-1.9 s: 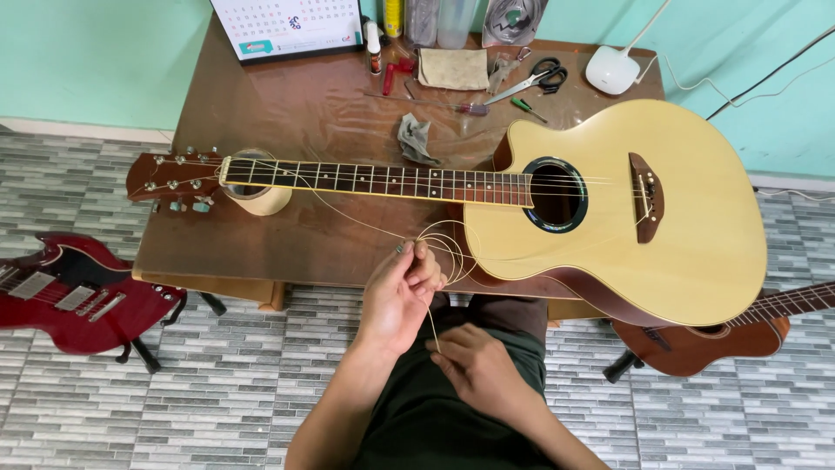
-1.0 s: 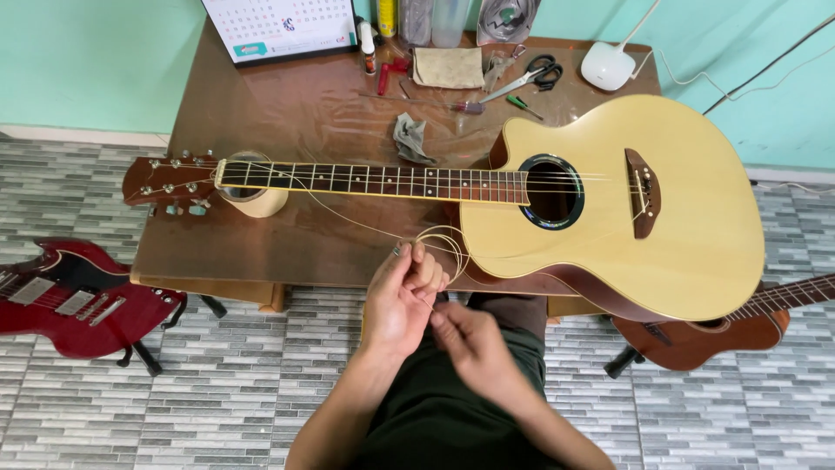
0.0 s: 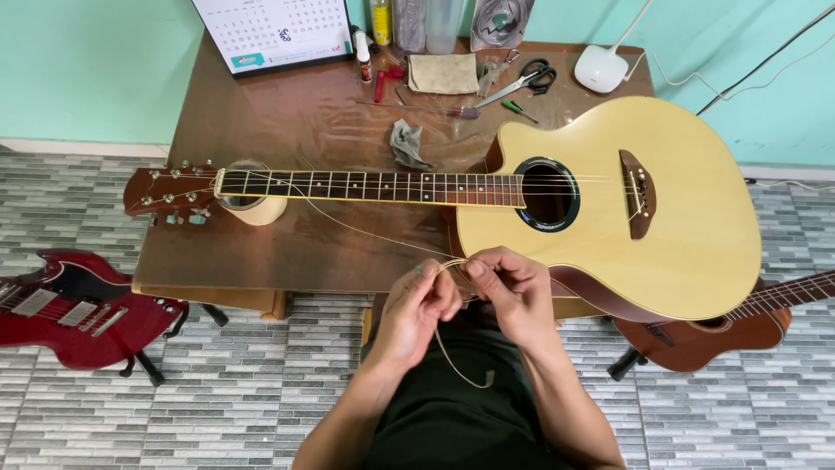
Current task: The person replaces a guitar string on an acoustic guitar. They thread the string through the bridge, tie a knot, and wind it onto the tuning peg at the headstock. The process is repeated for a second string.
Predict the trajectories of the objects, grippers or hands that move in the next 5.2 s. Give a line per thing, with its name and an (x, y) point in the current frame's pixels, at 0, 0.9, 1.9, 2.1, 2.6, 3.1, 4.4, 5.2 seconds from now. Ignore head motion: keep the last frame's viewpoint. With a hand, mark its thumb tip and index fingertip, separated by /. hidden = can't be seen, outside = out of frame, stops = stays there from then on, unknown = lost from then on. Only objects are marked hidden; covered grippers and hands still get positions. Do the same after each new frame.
coiled bronze guitar string: (451, 272) (443, 255) (462, 263) (468, 261) (459, 259) (463, 271) (478, 263) (461, 287)
left hand: (428, 267)/(442, 291) (420, 268)/(433, 273) (449, 277)/(424, 257) (451, 256)/(469, 235) (442, 242)/(436, 214) (472, 277)/(466, 256) (446, 290)/(449, 259) (450, 264)/(437, 229)
right hand: (470, 264)/(462, 272) (463, 314)/(444, 326) (489, 260)/(483, 256) (480, 268)/(476, 260) (489, 263)/(485, 253) (486, 262)/(481, 253) (506, 263)/(499, 262) (471, 271)/(465, 267)

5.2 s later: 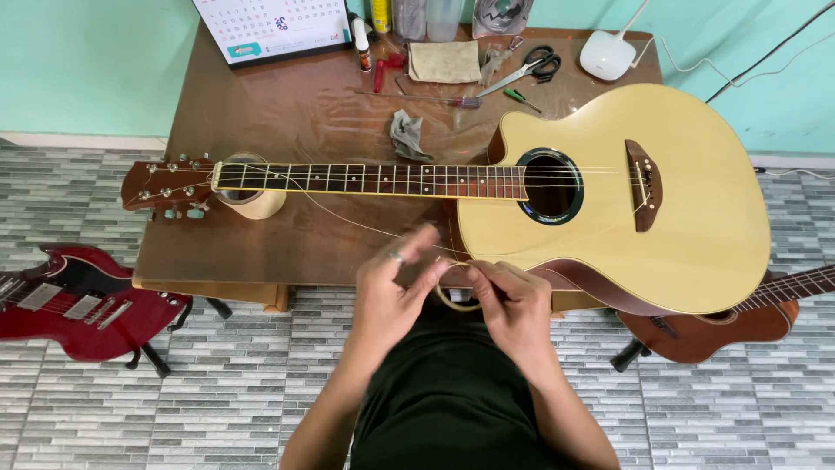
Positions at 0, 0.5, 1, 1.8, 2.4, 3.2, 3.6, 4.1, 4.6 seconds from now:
coiled bronze guitar string: (458, 286) (467, 288) (451, 299) (457, 312) (456, 264) (453, 285) (444, 277) (443, 266) (454, 261)
left hand: (447, 263)/(434, 228) (451, 274)/(464, 271) (448, 298)/(460, 301) (455, 285)/(465, 281) (432, 265)/(441, 285) (432, 270)/(433, 285) (425, 257)/(431, 270) (412, 255)/(425, 277) (426, 249)/(438, 269)
right hand: (468, 270)/(462, 266) (480, 271)/(469, 262) (466, 284)/(455, 271) (470, 290)/(460, 288) (485, 269)/(474, 272) (466, 281)/(463, 278) (460, 281)/(459, 268) (457, 281)/(462, 272) (475, 266)/(471, 258)

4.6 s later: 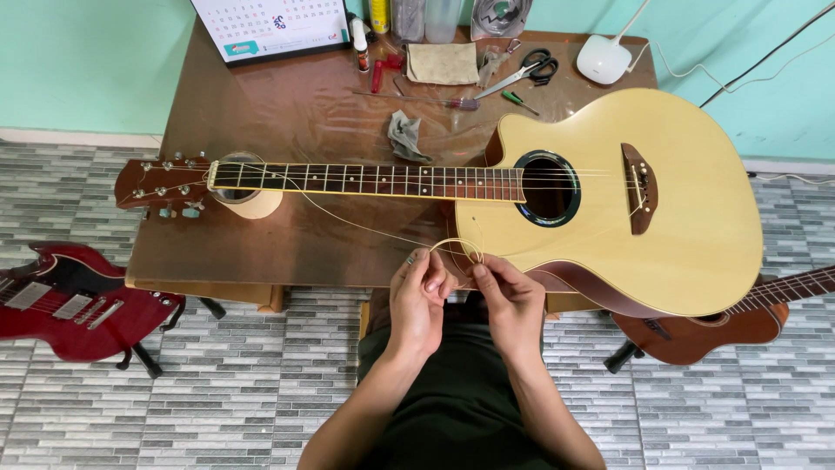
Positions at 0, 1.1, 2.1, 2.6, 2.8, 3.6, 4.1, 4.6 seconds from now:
coiled bronze guitar string: (455, 261) (460, 258) (453, 315) (451, 276) (458, 284) (447, 275) (457, 237) (352, 121)
left hand: (428, 249)/(439, 270) (469, 291)/(469, 268) (450, 321)/(455, 321) (458, 261)/(444, 236) (440, 289)/(425, 231) (434, 238)/(441, 275) (409, 246)/(433, 254) (384, 256)/(397, 262)
right hand: (476, 267)/(472, 258) (493, 272)/(479, 262) (472, 299)/(467, 303) (477, 279)/(470, 278) (482, 275)/(477, 274) (453, 268)/(453, 254) (486, 220)/(479, 221) (368, 111)/(374, 123)

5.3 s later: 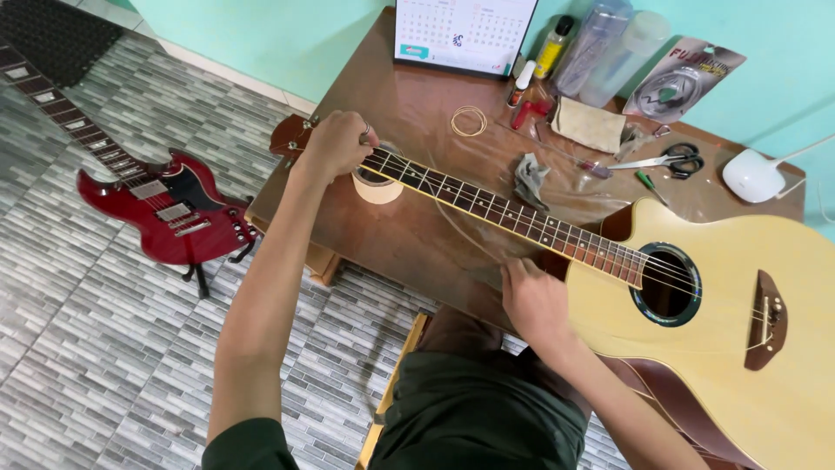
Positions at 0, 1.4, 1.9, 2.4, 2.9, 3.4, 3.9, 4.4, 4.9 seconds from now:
long thin guitar string: (496, 258) (423, 182) (422, 186) (421, 186) (412, 203) (482, 274) (556, 333) (578, 357) (581, 350)
left hand: (369, 152)/(372, 149) (359, 188)/(346, 138) (360, 180)/(358, 179) (364, 174)/(353, 172) (356, 171)/(358, 167) (359, 156)/(364, 151) (378, 198)/(395, 177) (574, 360)/(590, 326) (586, 353)/(596, 343)
right hand: (506, 271)/(508, 266) (418, 188)/(421, 189) (421, 182)/(425, 184) (421, 182)/(425, 186) (414, 205)/(419, 207) (483, 274)/(480, 282) (572, 340)/(563, 349) (587, 370)/(615, 333) (595, 352)/(590, 342)

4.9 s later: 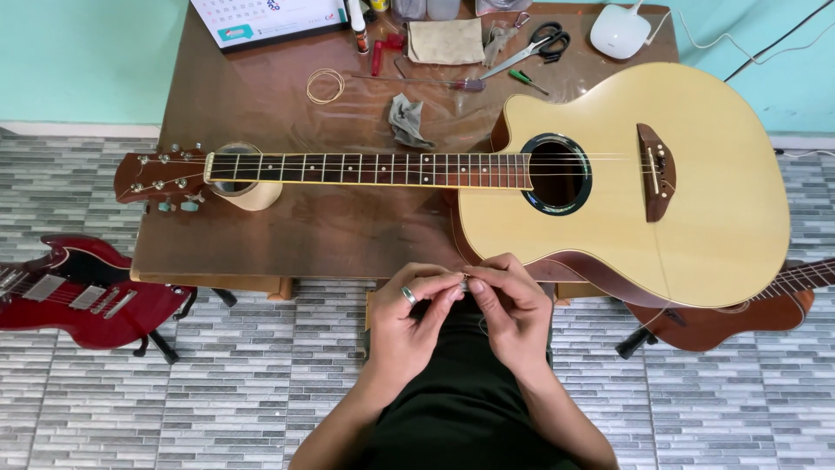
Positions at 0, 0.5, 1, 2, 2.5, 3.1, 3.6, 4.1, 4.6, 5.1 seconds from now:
long thin guitar string: (466, 279) (466, 288) (458, 290) (471, 292) (467, 297) (471, 313) (466, 292) (461, 291) (474, 288) (462, 284)
left hand: (456, 285)/(461, 272) (460, 275)/(452, 276) (449, 272)/(444, 290) (463, 285)/(464, 286) (467, 294)/(462, 293) (471, 309)/(469, 305) (449, 300)/(456, 282) (458, 298)/(459, 283) (471, 287)/(472, 284) (456, 285)/(452, 294)
right hand: (471, 278)/(463, 271) (468, 284)/(459, 279) (470, 306)/(458, 302) (483, 300)/(474, 300) (463, 318)/(475, 284) (471, 333)/(484, 310) (485, 296)/(484, 304) (468, 288)/(453, 288) (481, 284)/(472, 276) (465, 286)/(465, 289)

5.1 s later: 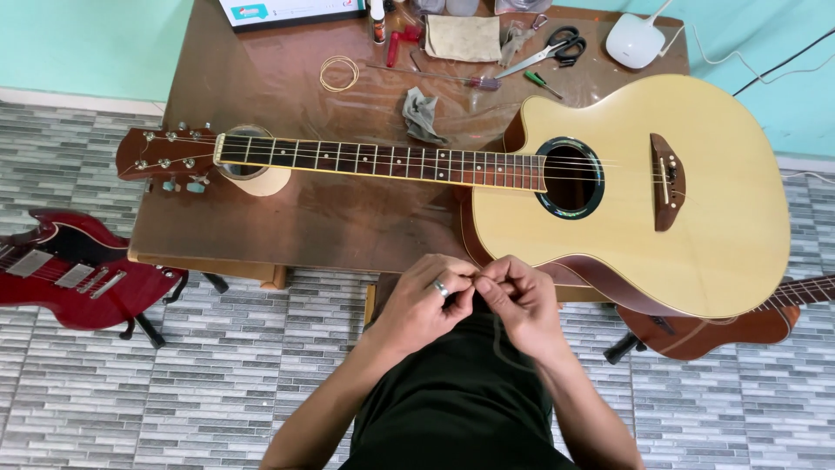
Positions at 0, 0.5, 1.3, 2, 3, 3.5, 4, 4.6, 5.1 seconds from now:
long thin guitar string: (479, 281) (469, 287) (479, 301) (479, 288) (488, 314) (494, 319) (481, 338) (494, 338) (494, 344)
left hand: (474, 281)/(470, 290) (463, 285)/(465, 288) (471, 310)/(461, 301) (471, 288)/(472, 282) (462, 304)/(480, 304) (482, 319)/(484, 312) (476, 320)/(474, 315) stops
right hand: (479, 283)/(479, 286) (476, 293)/(476, 291) (487, 301)/(490, 305) (485, 293)/(485, 299) (493, 315)/(489, 315) (498, 318)/(500, 325) (495, 327)/(487, 323) (482, 319)/(490, 326) (498, 324)/(489, 324)

